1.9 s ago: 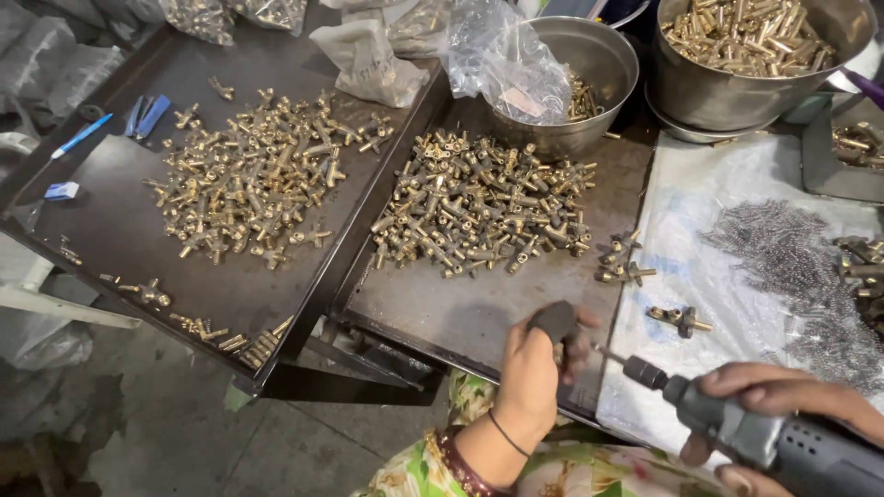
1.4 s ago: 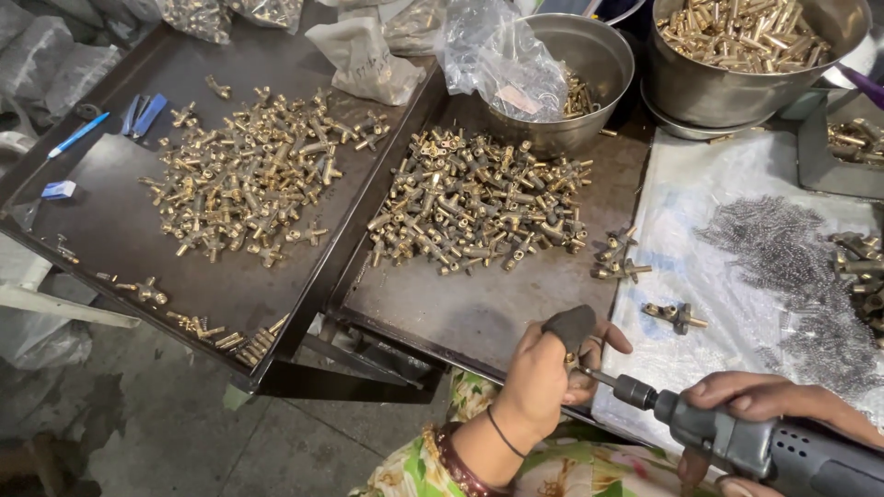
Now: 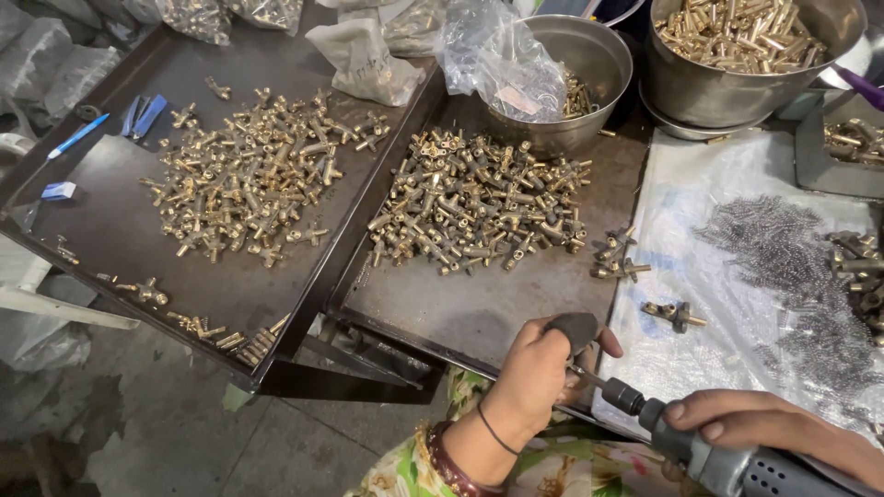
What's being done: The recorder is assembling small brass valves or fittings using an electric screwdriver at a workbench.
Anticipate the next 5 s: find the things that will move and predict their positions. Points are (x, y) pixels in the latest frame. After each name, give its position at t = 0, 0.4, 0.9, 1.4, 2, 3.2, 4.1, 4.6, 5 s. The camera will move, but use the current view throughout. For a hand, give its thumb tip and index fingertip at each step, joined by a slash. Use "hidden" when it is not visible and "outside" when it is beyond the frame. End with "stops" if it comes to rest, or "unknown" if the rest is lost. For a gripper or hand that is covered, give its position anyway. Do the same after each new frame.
grey and black electric screwdriver: (739, 467) (747, 424) (770, 436) (749, 449) (736, 466) (727, 451) (755, 438) (721, 475) (680, 472)
brass valve fitting: (573, 367) (596, 361) (677, 424) (574, 353) (571, 345) hidden hidden hidden hidden
brass valve fitting: hidden hidden hidden hidden hidden hidden (566, 357) (570, 373) (568, 383)
left hand: (586, 325)/(612, 353) (658, 403)/(666, 334) (726, 470)/(749, 388) (582, 307)/(614, 344) (570, 295)/(618, 345) (522, 264)/(522, 240) (574, 313)/(596, 353) (592, 335)/(622, 376) (601, 353)/(619, 389)
right hand: (761, 468)/(715, 429) (667, 433)/(666, 381) (730, 402)/(701, 373) (707, 464)/(716, 406) (757, 457)/(728, 436) (730, 451)/(699, 414) (708, 455)/(722, 394) (758, 492)/(727, 457) outside/(700, 471)

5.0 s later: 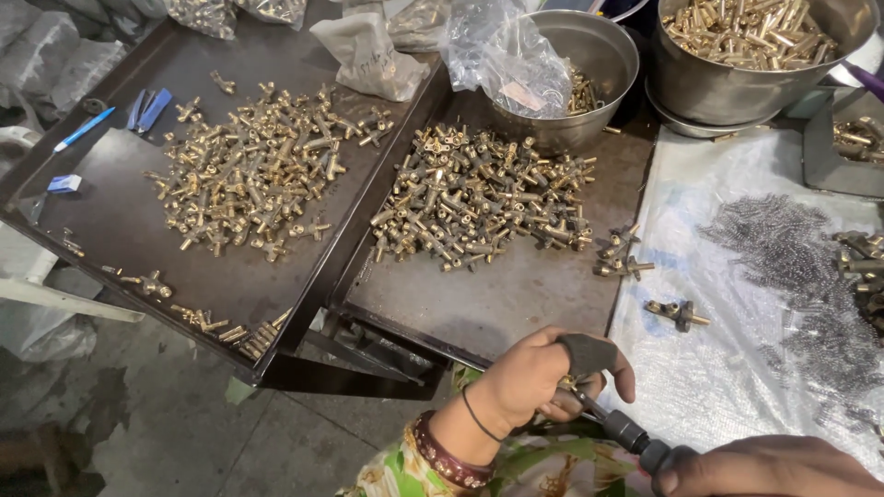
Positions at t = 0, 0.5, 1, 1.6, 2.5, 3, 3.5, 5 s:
grey and black electric screwdriver: (684, 472) (745, 469) (743, 467) (681, 471) (673, 459) (696, 463) (738, 435) (757, 422)
brass valve fitting: hidden hidden hidden hidden hidden (474, 297) (552, 350) hidden
left hand: (604, 352)/(622, 389) (592, 327)/(622, 375) (587, 327)/(626, 362) (596, 351)/(625, 377) (470, 257)/(471, 227) (469, 319)/(468, 301) (558, 305)/(566, 331) (416, 212)/(435, 191)
right hand: outside/(704, 472) (784, 463)/(759, 445) (787, 461)/(760, 445) outside/(694, 469) (730, 482)/(692, 464) (736, 465)/(687, 438) (695, 448)/(709, 392) (715, 448)/(729, 384)

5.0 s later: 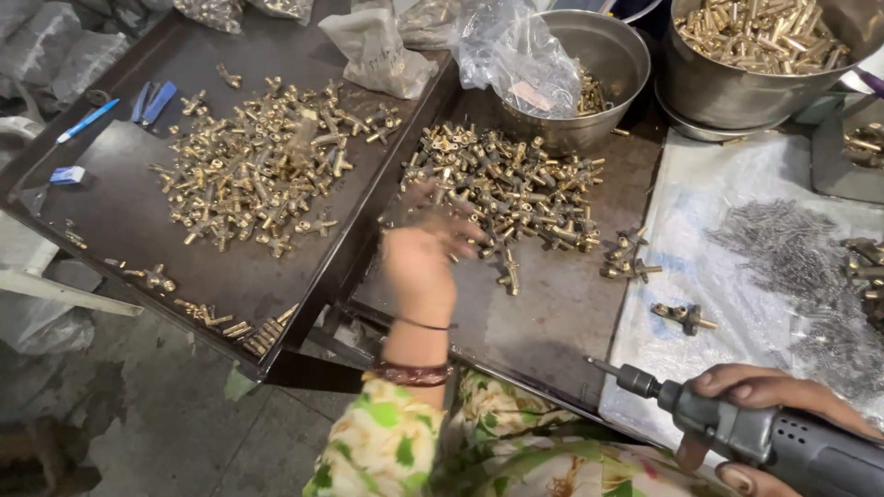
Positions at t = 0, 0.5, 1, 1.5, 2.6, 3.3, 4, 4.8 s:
grey and black electric screwdriver: (762, 435) (748, 426) (757, 410) (792, 341) (740, 268) (710, 259) (717, 366) (676, 328)
brass valve fitting: (510, 272) (529, 282) (584, 337) (606, 291) (555, 213) (517, 221) hidden hidden
left hand: (422, 215)/(442, 194) (549, 302)/(549, 285) (592, 298)/(607, 323) (613, 255)/(634, 284) (567, 178)/(592, 185) (514, 204)/(543, 194) (441, 210)/(452, 191) (514, 236)/(527, 272)
right hand: (719, 460)/(734, 396) (699, 438)/(710, 383) (704, 427)/(714, 369) (736, 372)/(740, 304) (772, 284)/(746, 250) (693, 251)/(663, 234) (655, 370)/(666, 333) (634, 350)/(654, 285)

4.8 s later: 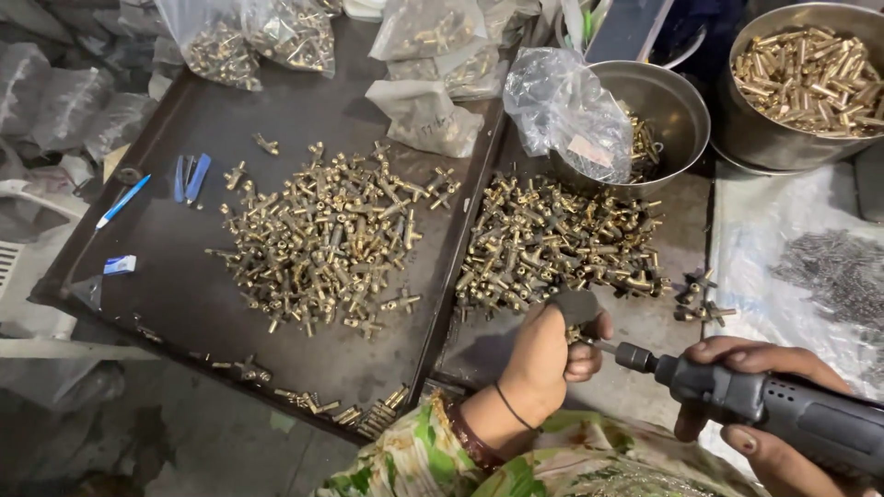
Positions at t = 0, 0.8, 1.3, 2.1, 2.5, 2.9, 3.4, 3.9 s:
grey and black electric screwdriver: (767, 405) (740, 448) (718, 406) (721, 395) (738, 396) (754, 399) (749, 364) (738, 362)
left hand: (579, 299)/(598, 334) (580, 307)/(605, 334) (484, 225)/(473, 190) (467, 230)/(473, 210) (556, 296)/(579, 330) (546, 281)/(583, 328) (558, 311)/(587, 303) (470, 223)/(460, 193)
right hand: (728, 423)/(738, 360) (704, 468)/(707, 413) (689, 429)/(687, 376) (686, 407)/(696, 363) (691, 419)/(694, 358) (722, 430)/(715, 360) (726, 388)/(711, 327) (695, 382)/(706, 330)

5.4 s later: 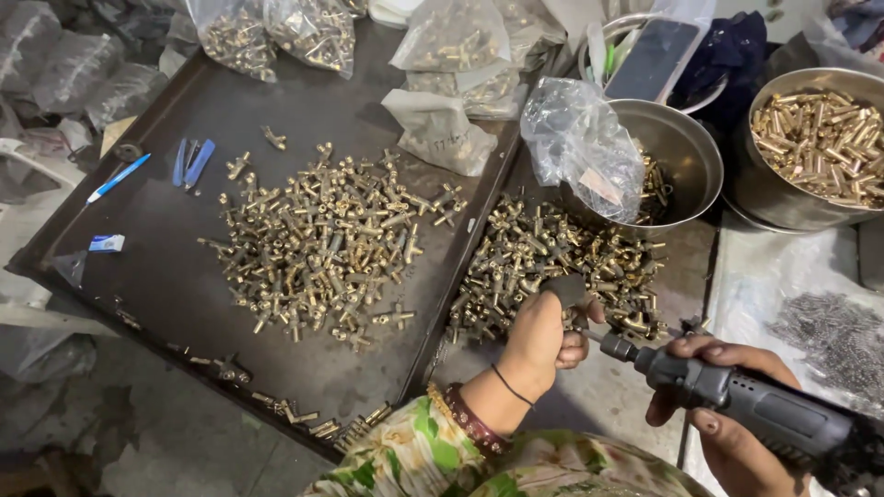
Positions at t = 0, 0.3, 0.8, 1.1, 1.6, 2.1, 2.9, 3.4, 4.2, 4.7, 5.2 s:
grey and black electric screwdriver: (739, 395) (738, 395) (674, 444) (675, 452) (664, 457) (674, 443) (674, 430) (694, 417) (730, 425) (740, 422) (726, 428)
brass valve fitting: (573, 319) (574, 318) (579, 332) (585, 337) (577, 346) hidden hidden hidden hidden hidden hidden
brass valve fitting: hidden hidden hidden hidden hidden hidden hidden (553, 359) (559, 352) (564, 356) (540, 336)
left hand: (570, 283)/(588, 320) (571, 275)/(593, 312) (588, 301)/(602, 328) (594, 306)/(611, 339) (599, 312)/(610, 346) (465, 259)/(467, 268) (508, 241)/(522, 219) (552, 348)/(561, 356) (554, 302)/(586, 351) (563, 316)/(585, 347) (524, 320)/(551, 327)
right hand: (699, 416)/(712, 355) (692, 415)/(706, 357) (699, 470)/(656, 436) (697, 489)/(663, 450) outside/(659, 466) (746, 426)/(692, 438) (689, 437)/(662, 411) (657, 429)/(673, 376) (695, 441)/(702, 381) (710, 441)/(709, 380) (694, 452)/(703, 388)

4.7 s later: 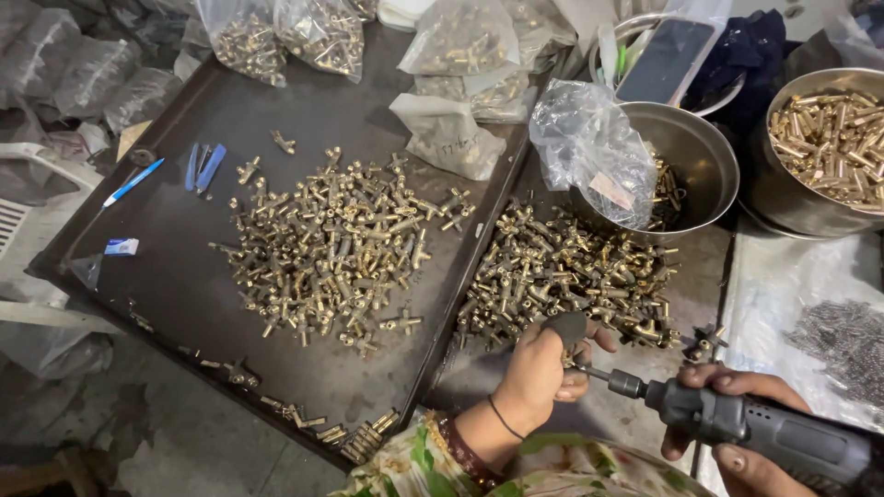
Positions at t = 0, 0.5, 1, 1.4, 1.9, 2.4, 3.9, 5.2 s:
grey and black electric screwdriver: (753, 425) (739, 432) (695, 441) (708, 436) (726, 422) (699, 482) (691, 476) (687, 468)
brass valve fitting: (573, 358) (549, 338) hidden hidden hidden hidden hidden hidden
brass valve fitting: hidden hidden hidden hidden (565, 352) (574, 376) hidden hidden
left hand: (572, 318)/(595, 348) (532, 321)/(560, 329) (510, 269)/(503, 238) (476, 270)/(491, 249) (569, 310)/(591, 349) (582, 340)/(602, 366) (482, 303)/(479, 297) (526, 362)/(545, 336)
right hand: (723, 444)/(722, 382) (706, 456)/(715, 391) (662, 462)/(665, 406) (674, 451)/(682, 398) (679, 435)/(698, 382) outside/(678, 462) (693, 482)/(673, 446) (672, 479)/(664, 434)

